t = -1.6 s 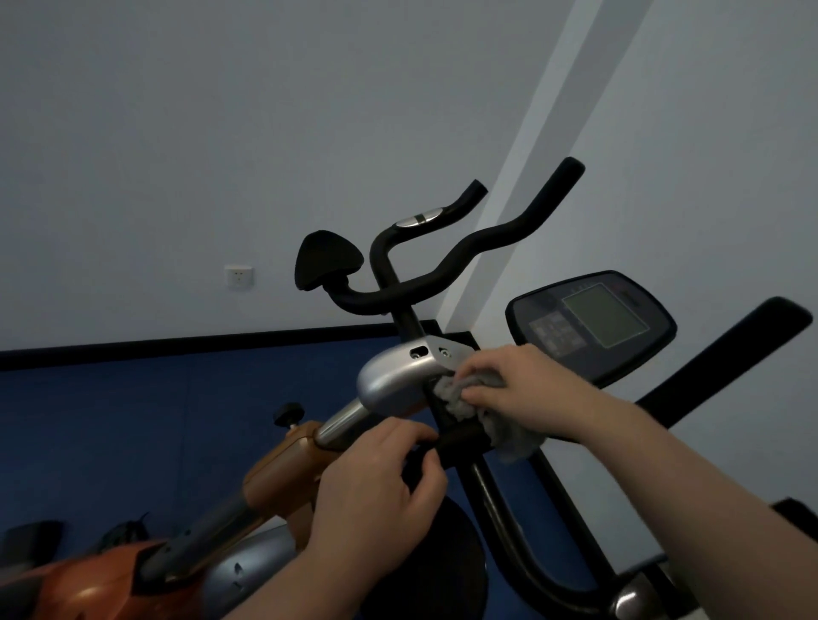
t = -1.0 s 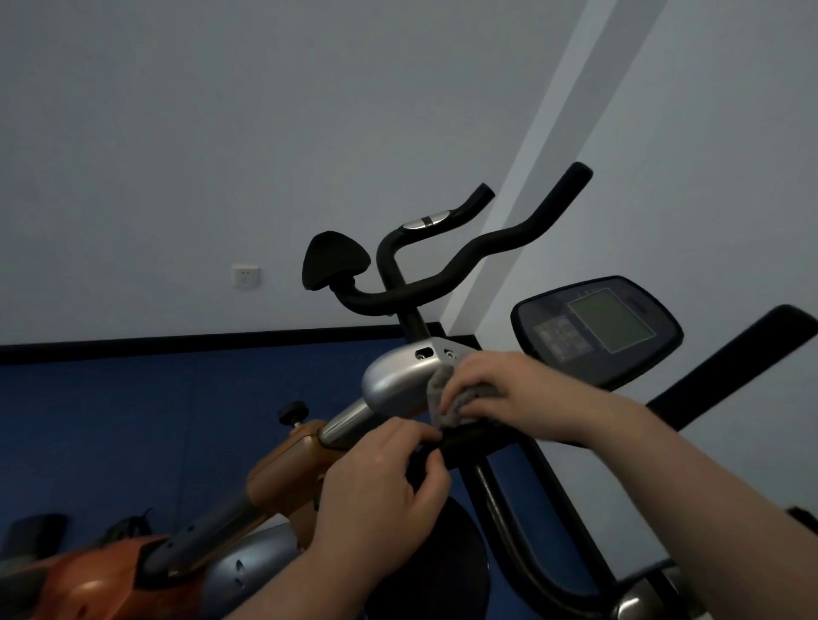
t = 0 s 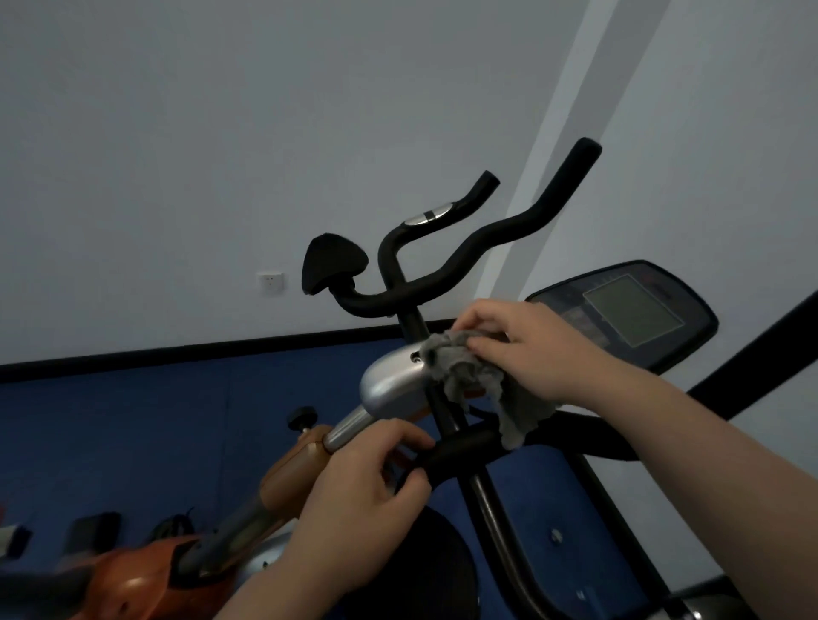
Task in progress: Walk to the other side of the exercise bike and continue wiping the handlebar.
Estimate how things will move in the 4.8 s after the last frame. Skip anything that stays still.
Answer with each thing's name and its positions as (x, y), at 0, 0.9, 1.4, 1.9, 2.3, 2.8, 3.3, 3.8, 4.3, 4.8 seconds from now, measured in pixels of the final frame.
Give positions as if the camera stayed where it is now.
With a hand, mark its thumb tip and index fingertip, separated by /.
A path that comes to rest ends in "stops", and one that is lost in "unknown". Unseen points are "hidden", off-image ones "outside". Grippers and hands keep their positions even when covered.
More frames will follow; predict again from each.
grey cleaning cloth: (483, 381) (455, 352) (474, 349) (472, 348) (463, 353) (442, 345) (584, 304) (589, 292) (594, 331) (640, 281)
left hand: (420, 465)/(438, 448) (418, 314)/(439, 306) (409, 306)/(431, 301) (418, 310)/(436, 309) (418, 312)/(436, 311) (417, 314)/(437, 314) (487, 319)/(497, 307) (488, 321)/(492, 325) (487, 329)/(493, 332) (490, 322)/(494, 329)
right hand: (462, 340)/(448, 338) (482, 314)/(481, 309) (472, 339)/(484, 334) (451, 341)/(478, 346) (458, 357)/(470, 345) (455, 315)/(447, 348) (614, 270)/(612, 278) (561, 304)/(594, 270) (559, 366)/(598, 314) (610, 279)/(674, 262)

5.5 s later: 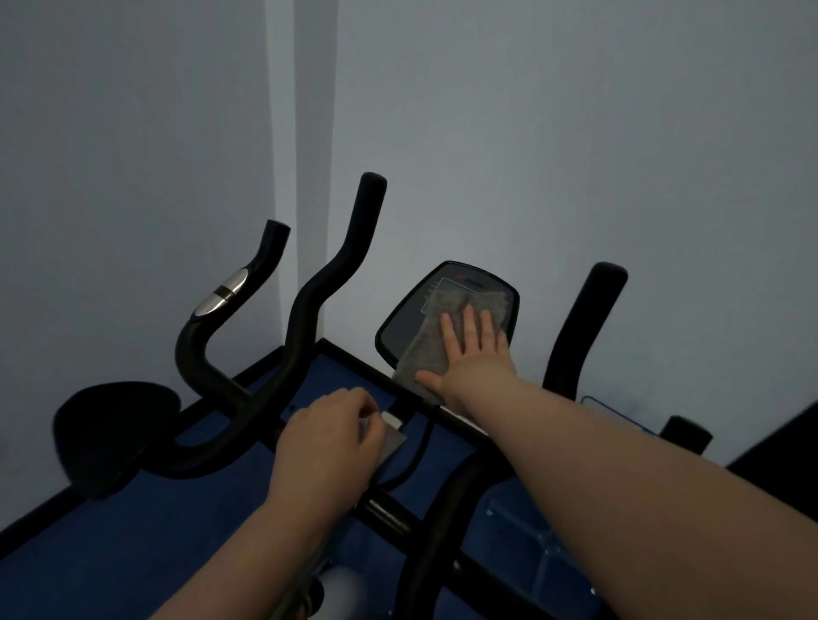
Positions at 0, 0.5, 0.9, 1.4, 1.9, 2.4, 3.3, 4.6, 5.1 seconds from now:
grey cleaning cloth: (450, 335) (448, 278) (421, 314) (475, 320) (425, 277) (445, 339) (420, 283) (479, 546) (488, 591)
left hand: (379, 404)/(382, 410) (378, 397)/(382, 406) (373, 403)/(373, 417) (383, 405)/(384, 415) (371, 397)/(372, 408) (374, 405)/(373, 417) (372, 402)/(372, 417) (414, 593)/(423, 563) outside/(446, 599)
right hand: (418, 368)/(450, 308) (426, 279)/(461, 251) (392, 333)/(427, 289) (445, 323)/(509, 303) (408, 284)/(428, 251) (413, 382)/(447, 316) (405, 291)/(414, 259) (491, 611)/(458, 532) outside/(478, 553)

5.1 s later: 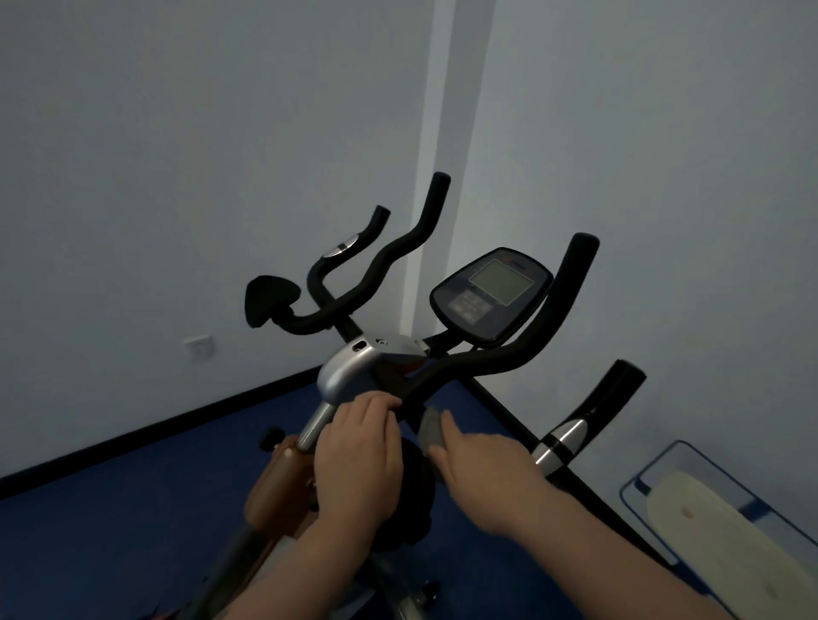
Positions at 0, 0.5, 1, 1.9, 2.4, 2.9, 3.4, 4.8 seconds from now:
grey cleaning cloth: (432, 432) (430, 441) (445, 465) (555, 465) (552, 464) (542, 462) (556, 451) (516, 488)
left hand: (388, 417)/(397, 411) (388, 421)/(396, 415) (388, 421)/(396, 413) (434, 430)/(438, 433) (428, 423)/(430, 431) (427, 422)/(428, 430) (426, 421)/(428, 433) (403, 420)/(408, 426)
right hand: (444, 459)/(435, 413) (438, 446)/(428, 424) (427, 450)/(423, 429) (550, 415)/(554, 427) (562, 415)/(557, 426) (560, 424)/(549, 433) (558, 409)/(562, 431) (510, 482)/(513, 482)

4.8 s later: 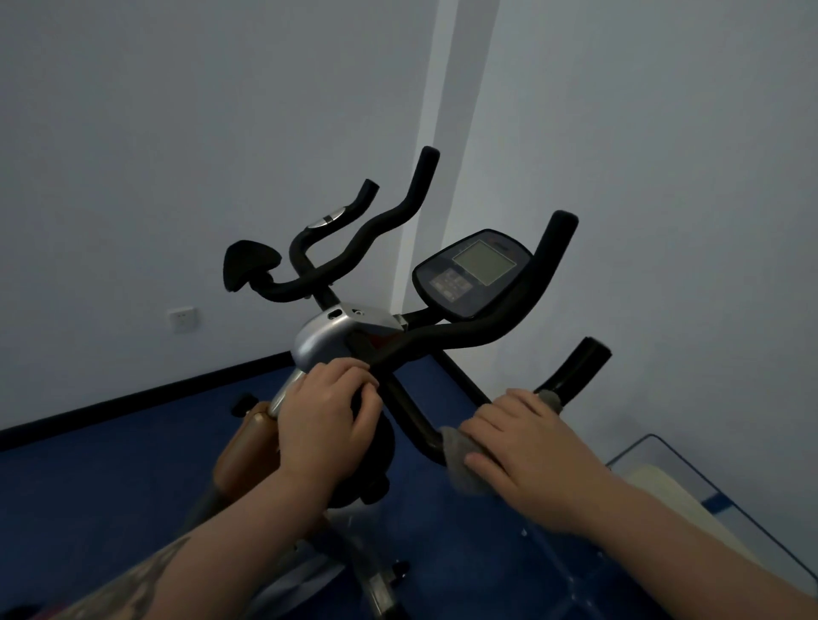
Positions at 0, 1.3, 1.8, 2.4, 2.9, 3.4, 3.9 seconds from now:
grey cleaning cloth: (476, 454) (498, 432) (465, 444) (415, 429) (411, 425) (423, 429) (514, 454)
left hand: (369, 382)/(374, 390) (361, 383)/(370, 381) (365, 383)/(372, 382) (344, 374)/(355, 374) (338, 374)/(349, 379) (333, 373)/(347, 378) (371, 386)/(376, 390)
right hand: (469, 447)/(475, 450) (512, 401)/(513, 408) (467, 424)/(479, 449) (416, 425)/(403, 392) (404, 417)/(407, 405) (424, 442)/(434, 435) (513, 387)/(530, 400)

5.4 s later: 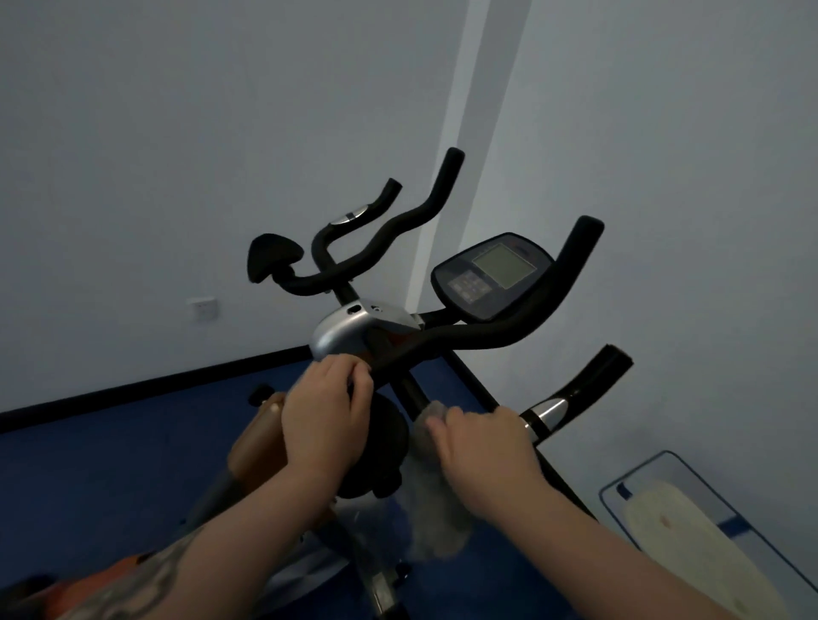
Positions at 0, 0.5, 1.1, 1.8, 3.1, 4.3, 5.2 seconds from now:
grey cleaning cloth: (437, 483) (441, 490) (434, 415) (377, 416) (426, 397) (473, 573) outside
left hand: (359, 366)/(368, 378) (355, 367)/(364, 380) (348, 372)/(371, 373) (343, 371)/(369, 350) (343, 370)/(367, 356) (441, 537)/(418, 554) outside
right hand: (442, 449)/(449, 431) (414, 420)/(425, 401) (425, 375)/(450, 403) (381, 399)/(375, 395) (422, 382)/(421, 372) (477, 527)/(516, 522) outside

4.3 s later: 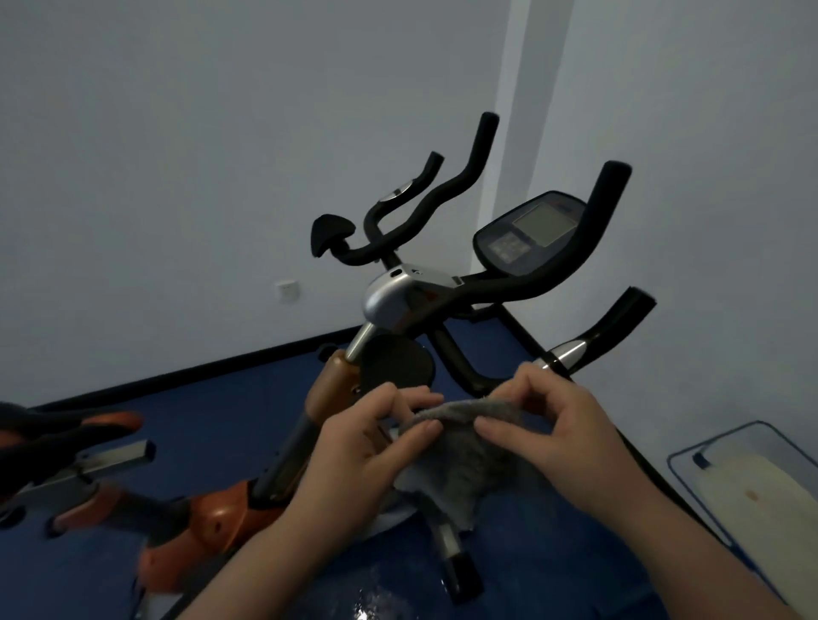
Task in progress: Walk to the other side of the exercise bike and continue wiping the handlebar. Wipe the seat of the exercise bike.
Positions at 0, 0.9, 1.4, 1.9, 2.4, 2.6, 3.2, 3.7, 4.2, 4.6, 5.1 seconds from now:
grey cleaning cloth: (463, 458) outside outside outside outside outside outside outside outside outside outside
left hand: (437, 430)/(420, 441) (237, 558)/(244, 579) outside outside outside outside outside outside outside outside outside
right hand: (470, 427)/(502, 423) (355, 562)/(348, 577) outside outside outside outside outside outside outside outside outside

